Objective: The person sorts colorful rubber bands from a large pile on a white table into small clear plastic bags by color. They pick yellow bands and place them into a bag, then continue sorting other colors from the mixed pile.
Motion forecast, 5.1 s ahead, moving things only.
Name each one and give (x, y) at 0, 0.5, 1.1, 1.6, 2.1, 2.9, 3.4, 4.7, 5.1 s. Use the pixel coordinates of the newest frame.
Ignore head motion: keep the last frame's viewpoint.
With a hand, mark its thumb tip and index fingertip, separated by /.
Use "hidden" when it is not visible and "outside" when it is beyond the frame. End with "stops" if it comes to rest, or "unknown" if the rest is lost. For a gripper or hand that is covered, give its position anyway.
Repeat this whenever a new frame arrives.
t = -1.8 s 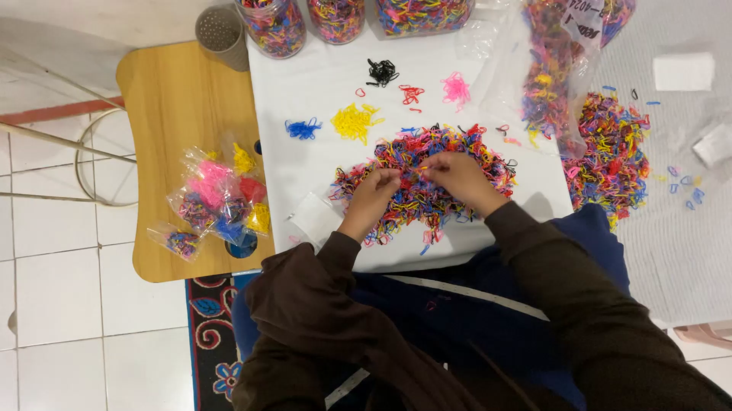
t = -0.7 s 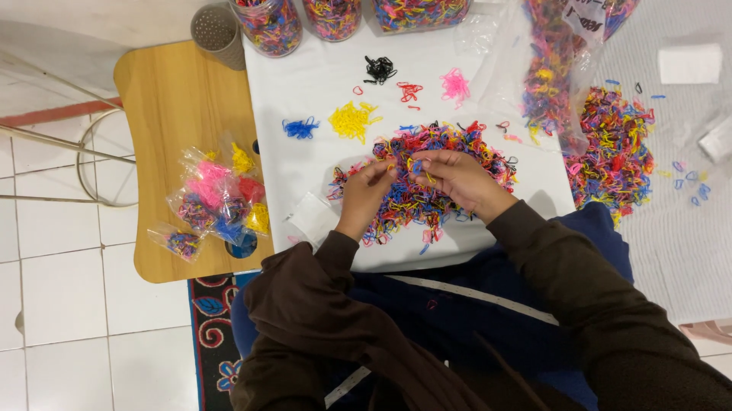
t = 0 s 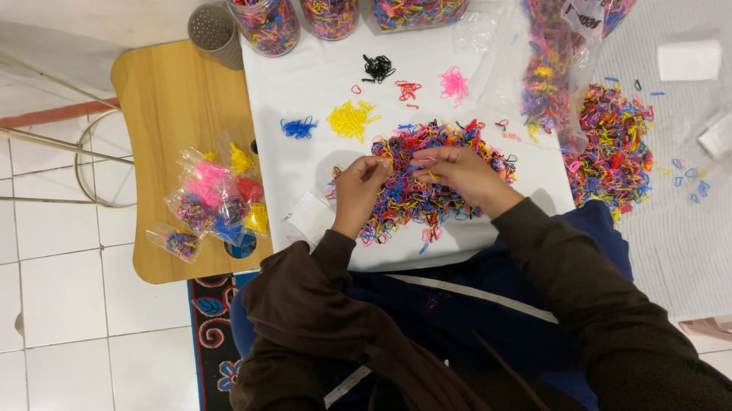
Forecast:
pinch of yellow rubber bands: (385, 163) (377, 161) (386, 162) (400, 165) (398, 164) (406, 163) (410, 167) (348, 104) hidden
left hand: (390, 163)/(389, 162) (378, 160)/(379, 155) (387, 164)/(389, 155) (404, 172)/(398, 160) (397, 167)/(396, 165) (396, 169)/(396, 165) (389, 166)/(391, 163) (224, 152)/(233, 134) (242, 142)/(249, 128)
right hand: (429, 168)/(414, 155) (455, 124)/(451, 116) (457, 142)/(448, 137) (418, 168)/(409, 155) (418, 163)/(411, 155) (407, 168)/(405, 160) (413, 171)/(411, 162) (350, 106)/(345, 98) (323, 236)/(317, 220)

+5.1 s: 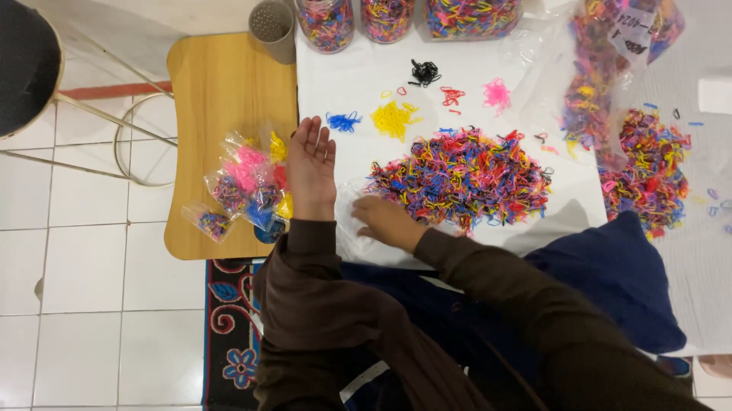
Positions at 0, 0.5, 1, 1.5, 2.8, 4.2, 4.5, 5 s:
small clear plastic bag: hidden (384, 183) (475, 191) (465, 178) (463, 180) (398, 148) (332, 133) (332, 135)
left hand: (301, 131)/(308, 118) (379, 137)/(376, 131) (463, 187)/(447, 172) (444, 172)/(440, 170) (457, 197)/(450, 189) (392, 153)/(391, 147) (346, 134)/(342, 132) (347, 136)/(341, 136)
right hand: (358, 233)/(353, 216) (392, 188)/(389, 185) (499, 180)/(486, 183) (487, 181)/(493, 187) (476, 190)/(481, 192) (425, 149)/(422, 140) (374, 116)/(371, 97) (392, 131)/(393, 108)

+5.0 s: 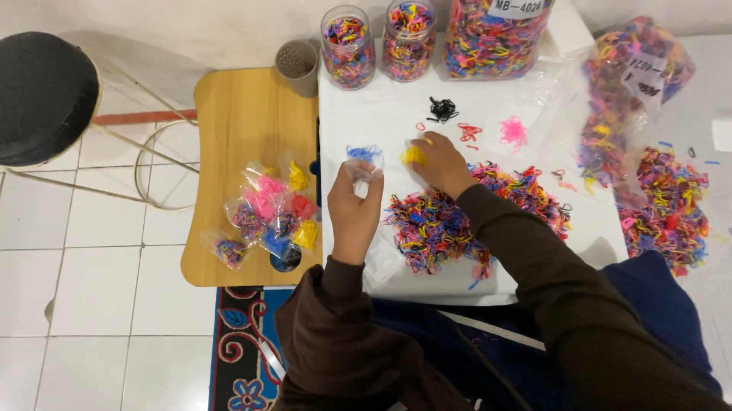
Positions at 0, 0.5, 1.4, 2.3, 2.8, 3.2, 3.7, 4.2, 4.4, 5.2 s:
bunch of yellow rubber bands: (413, 155) (409, 158) (488, 228) (477, 228) (479, 237) (471, 231) (475, 220) stops
small clear plastic bag: (363, 171) (381, 170) (465, 225) (458, 222) (453, 223) (459, 228) (459, 221) (462, 238) stops
left hand: (377, 173)/(372, 172) (391, 178)/(382, 176) (478, 246)/(468, 225) (472, 234)/(462, 211) (462, 237)/(458, 216) (461, 239)/(456, 226) (474, 237)/(462, 206) (478, 229)/(460, 216) (479, 230)/(465, 217) (476, 222)/(463, 215)
right hand: (411, 163)/(412, 141) (409, 159)/(403, 157) (478, 223)/(476, 216) (470, 225)/(463, 216) (470, 234)/(464, 226) (467, 230)/(459, 220) (469, 217)/(461, 208) (472, 215)/(466, 206) (475, 218)/(466, 206) (469, 229)/(460, 214)

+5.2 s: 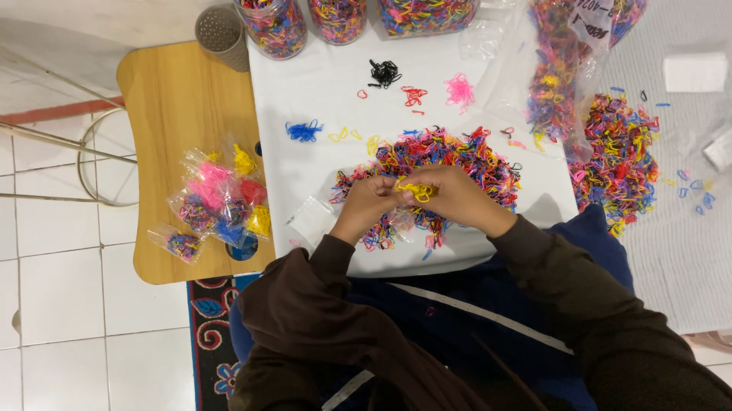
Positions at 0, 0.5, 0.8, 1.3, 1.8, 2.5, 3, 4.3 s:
bunch of yellow rubber bands: (416, 190) (421, 180) (420, 181) (402, 198) (403, 200) (403, 198) stops
small clear plastic bag: (403, 213) (411, 208) (405, 205) (400, 201) (403, 203) (403, 199) (402, 198) (405, 193)
left hand: (415, 193)/(407, 187) (402, 198)/(396, 181) (418, 211)/(410, 193) (407, 213)/(401, 198) (413, 212)/(410, 191) stops
right hand: (407, 202)/(398, 187) (426, 182)/(410, 176) (424, 185)/(416, 174) (416, 199)/(400, 199) (422, 205)/(410, 197) (414, 201)/(405, 197) (403, 219)/(404, 203) (414, 205)/(410, 201)

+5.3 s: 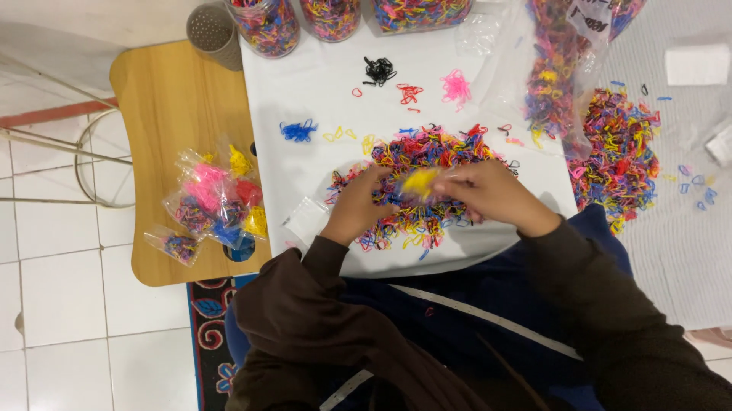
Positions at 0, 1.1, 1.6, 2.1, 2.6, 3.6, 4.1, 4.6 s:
bunch of yellow rubber bands: (419, 182) (400, 204) (369, 167) (375, 172) (407, 198) (303, 146) (376, 169) (384, 175)
small clear plastic bag: (419, 183) (398, 201) (372, 162) (377, 167) (413, 191) (299, 137) (382, 162) (388, 166)
left hand: (397, 211)/(391, 172) (415, 215)/(410, 197) (382, 172)/(372, 159) (390, 179)/(376, 163) (419, 205)/(410, 189) (320, 144)/(301, 131) (392, 179)/(377, 161) (400, 183)/(385, 167)
right hand: (440, 189)/(433, 188) (410, 218)/(400, 201) (407, 239)/(402, 250) (405, 216)/(402, 216) (428, 176)/(429, 171) (403, 187)/(391, 180) (437, 159)/(427, 144) (436, 166)/(427, 151)

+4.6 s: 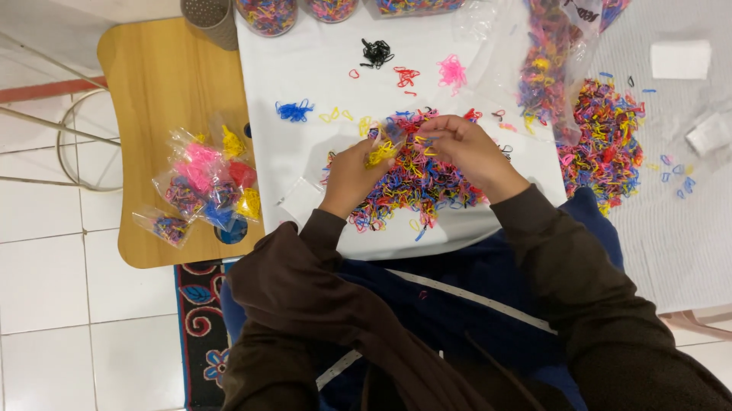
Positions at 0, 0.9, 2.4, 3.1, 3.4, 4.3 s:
bunch of yellow rubber bands: (381, 152) (384, 156) (349, 134) (304, 120) stops
small clear plastic bag: (385, 143) (387, 147) (355, 128) (305, 111) stops
left hand: (397, 160)/(382, 145) (396, 164)/(384, 151) (363, 138)/(351, 122) (321, 117)/(305, 106) stops
right hand: (433, 143)/(425, 128) (433, 138)/(421, 127) (402, 138)/(396, 127) (345, 118)/(344, 116) (359, 126)/(351, 111) (363, 117)/(361, 113)

